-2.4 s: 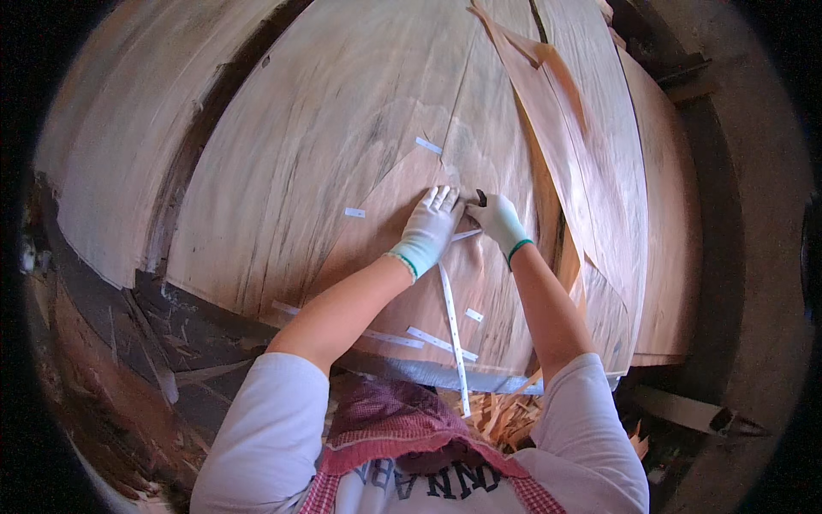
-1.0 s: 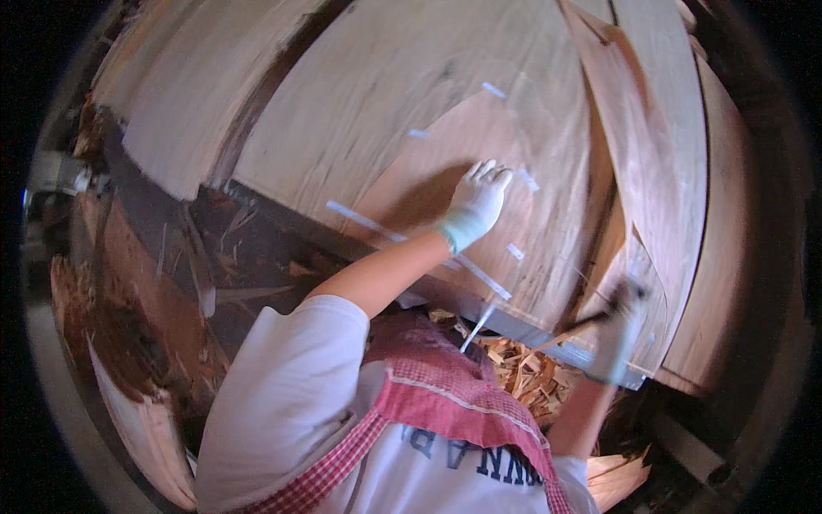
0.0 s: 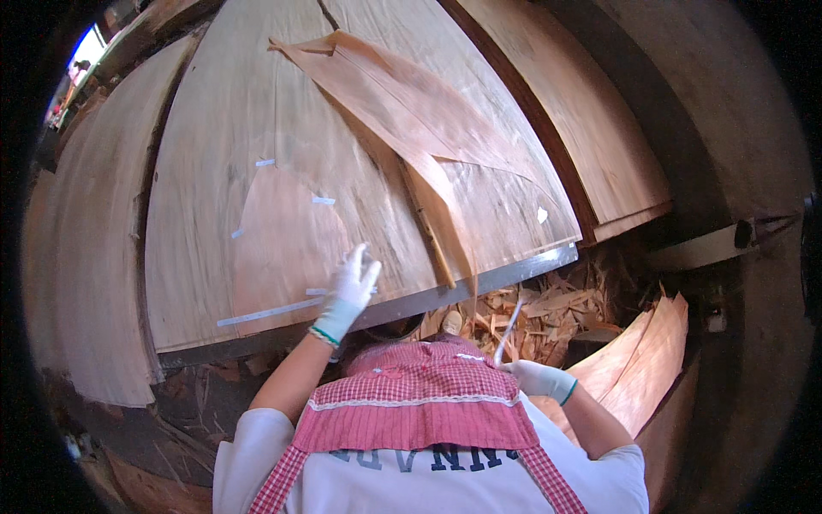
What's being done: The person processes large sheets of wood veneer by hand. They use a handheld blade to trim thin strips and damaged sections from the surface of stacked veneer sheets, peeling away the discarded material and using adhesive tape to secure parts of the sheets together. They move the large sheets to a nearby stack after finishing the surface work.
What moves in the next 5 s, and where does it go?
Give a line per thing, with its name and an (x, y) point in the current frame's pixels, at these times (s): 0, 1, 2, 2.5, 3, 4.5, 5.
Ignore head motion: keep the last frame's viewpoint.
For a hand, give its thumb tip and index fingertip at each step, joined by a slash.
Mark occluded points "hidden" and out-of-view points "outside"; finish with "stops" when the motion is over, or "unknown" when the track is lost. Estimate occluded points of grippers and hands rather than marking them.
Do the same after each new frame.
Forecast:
black-handled knife: hidden (528, 237) (565, 280) (564, 246) (679, 270) (678, 235) (647, 225)
thin pinkish veneer sheet: (411, 116) (395, 123) (388, 128) (384, 126) (363, 138) (288, 97) (351, 127)
left hand: (377, 265)/(366, 248) (333, 133)/(344, 124) (299, 111)/(308, 98) (384, 163)/(382, 175) (372, 176)/(370, 178) (331, 155)/(323, 146) (432, 185)/(422, 172)
right hand: (500, 391)/(491, 376) (515, 238)/(506, 235) (547, 289)/(536, 287) (554, 241)/(550, 254) (758, 279)/(774, 277) (675, 241)/(664, 231) (638, 212)/(632, 214)

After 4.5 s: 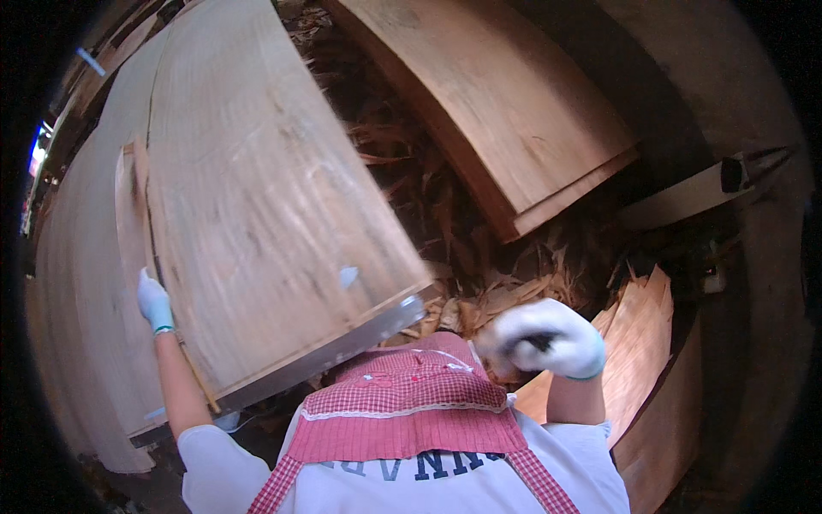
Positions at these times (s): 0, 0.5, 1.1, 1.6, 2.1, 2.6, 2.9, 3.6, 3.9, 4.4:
black-handled knife: (529, 343) (562, 232) (423, 98) (254, 142) (144, 103) (200, 126) (215, 106) (219, 170) (225, 207) (191, 254)
thin pinkish veneer sheet: (132, 212) (201, 198) (195, 221) (171, 202) (131, 165) (180, 228) (191, 228) (186, 244) (186, 239) (187, 248)
left hand: (149, 279)/(146, 269) (242, 267)/(235, 252) (242, 280)/(236, 278) (144, 275)/(136, 275) (148, 244)/(125, 237) (240, 245)/(224, 248) (250, 252)/(233, 257) (243, 292)/(232, 312) (230, 282)/(227, 305) (230, 278)/(229, 313)
right hand: (512, 363)/(484, 341) (542, 216)/(532, 220) (408, 105)/(403, 114) (217, 143)/(229, 158) (121, 103)/(124, 104) (180, 135)/(185, 133) (193, 121)/(205, 121) (236, 287)/(236, 286) (227, 198)/(224, 196) (190, 247)/(188, 247)

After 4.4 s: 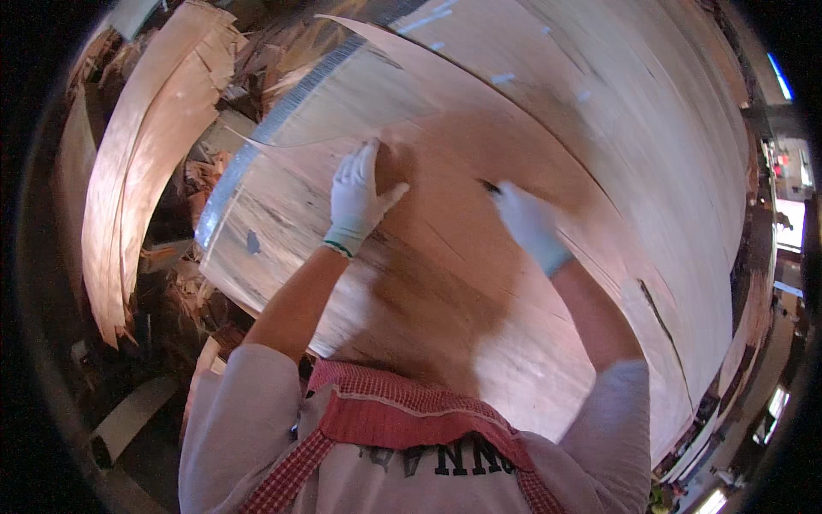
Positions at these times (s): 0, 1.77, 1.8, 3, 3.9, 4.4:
black-handled knife: (493, 189) (687, 295) (694, 302) (386, 286) hidden hidden
thin pinkish veneer sheet: (488, 193) (526, 165) (521, 159) (287, 283) (191, 382) (122, 438)
left hand: (403, 182)/(376, 141) (401, 183)/(402, 179) (401, 183)/(403, 178) (168, 288)/(164, 264) (162, 316)/(167, 243) unknown
right hand: (496, 197)/(504, 195) (679, 319)/(700, 305) (687, 332)/(710, 318) (344, 300)/(378, 288) unknown

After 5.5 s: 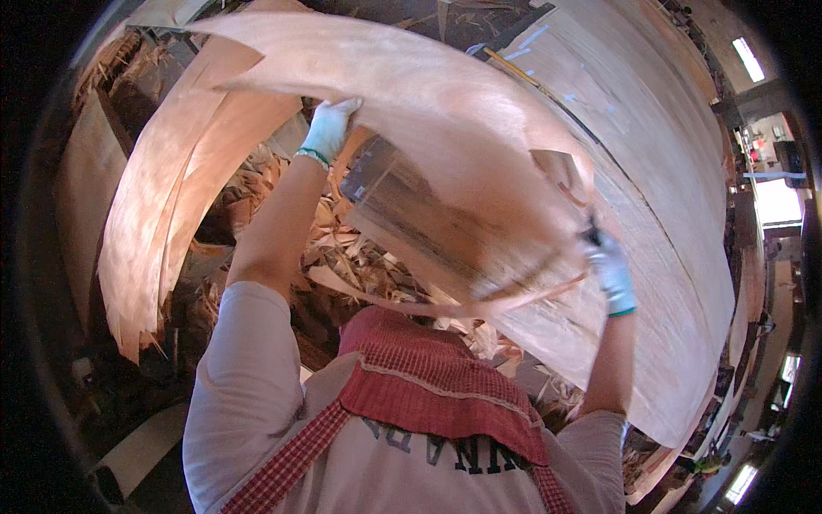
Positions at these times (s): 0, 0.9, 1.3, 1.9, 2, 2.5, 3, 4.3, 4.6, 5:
black-handled knife: (592, 234) (627, 324) (484, 229) (459, 241) (511, 249) (406, 180) (531, 210) (724, 346) (686, 389) (701, 350)
thin pinkish veneer sheet: (430, 122) (451, 194) (441, 187) (447, 192) (446, 191) (437, 184) (449, 184) (697, 227) (676, 321) (677, 357)
left hand: (361, 97)/(359, 99) (428, 206)/(423, 183) (395, 178)/(395, 162) (410, 187)/(402, 165) (410, 184)/(401, 161) (410, 188)/(400, 154) (408, 184)/(400, 157) (469, 289)/(491, 270) (432, 291)/(441, 276) (449, 294)/(457, 282)
right hand: (582, 242)/(583, 240) (615, 327)/(620, 330) (486, 241)/(491, 243) (463, 249)/(471, 248) (506, 258)/(513, 253) (414, 183)/(420, 179) (515, 214)/(528, 206) (734, 340)/(739, 338) (703, 388)/(699, 385) (698, 343)/(699, 339)

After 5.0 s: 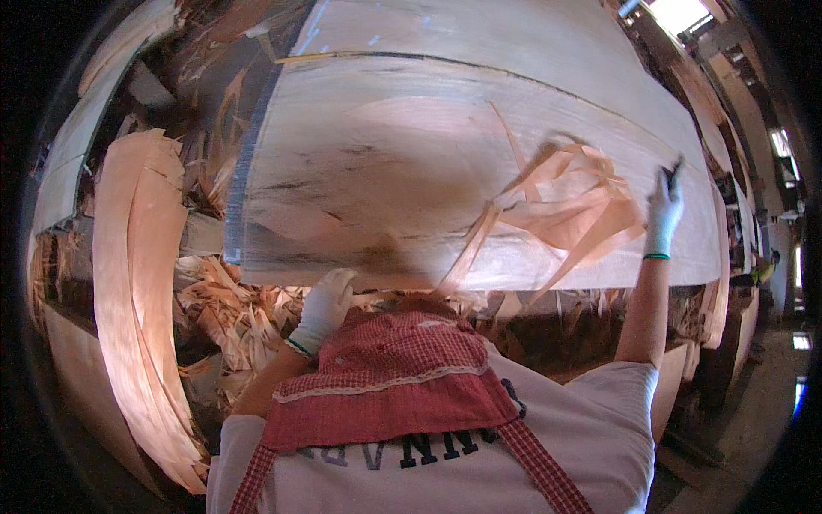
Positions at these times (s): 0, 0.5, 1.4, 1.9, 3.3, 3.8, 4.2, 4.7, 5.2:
black-handled knife: (670, 177) (507, 335) (343, 280) (311, 246) (387, 175) (411, 146) (457, 153) (500, 118) (529, 176)
strip of white tape: hidden (475, 320) (304, 273) (297, 249) (377, 180) (402, 183) (437, 194) (475, 163) (526, 151)
left hand: (350, 288)/(353, 272) (355, 299)/(355, 288) (274, 260)/(274, 257) (274, 219)/(260, 203) (339, 127)/(334, 123) (362, 125)/(353, 105) (416, 158)/(420, 136) (456, 122)/(460, 108) (515, 153)/(523, 144)
right hand: (662, 172)/(662, 168) (496, 348)/(497, 345) (334, 288)/(346, 285) (312, 253)/(319, 254) (381, 182)/(390, 191) (403, 157)/(414, 161) (454, 154)/(457, 161) (497, 126)/(502, 133) (520, 165)/(518, 176)

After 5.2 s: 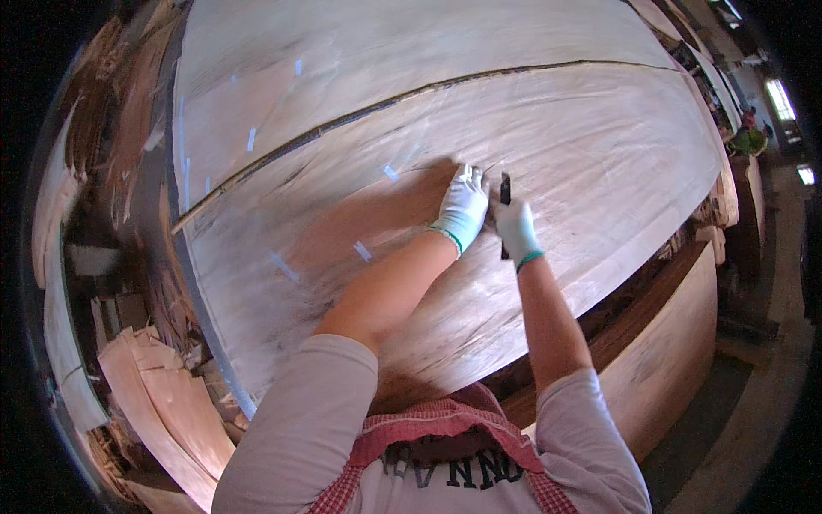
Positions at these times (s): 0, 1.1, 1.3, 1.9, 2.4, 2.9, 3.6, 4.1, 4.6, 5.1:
black-handled knife: (505, 206) (548, 467) (555, 470) (523, 444) (547, 428) (616, 389) outside (218, 472) (272, 343) (183, 314)
thin pinkish veneer sheet: (542, 457) (542, 457) (542, 457) (535, 290) (574, 340) (616, 428) (216, 504) (157, 478) (138, 411) (95, 336)
left hand: (479, 195)/(483, 175) (562, 385)/(567, 378) (533, 360)/(532, 355) (494, 286)/(492, 263) (531, 362)/(517, 360) (550, 454)/(553, 441) outside (186, 511)/(177, 502) (99, 459)/(96, 448) (71, 382)/(61, 381)
right hand: (489, 199)/(493, 211) (541, 477)/(545, 464) (546, 472)/(552, 465) (523, 437)/(517, 435) (548, 420)/(539, 420) (605, 399)/(596, 386) outside (218, 478)/(215, 469) (270, 351)/(271, 346) (175, 323)/(184, 301)

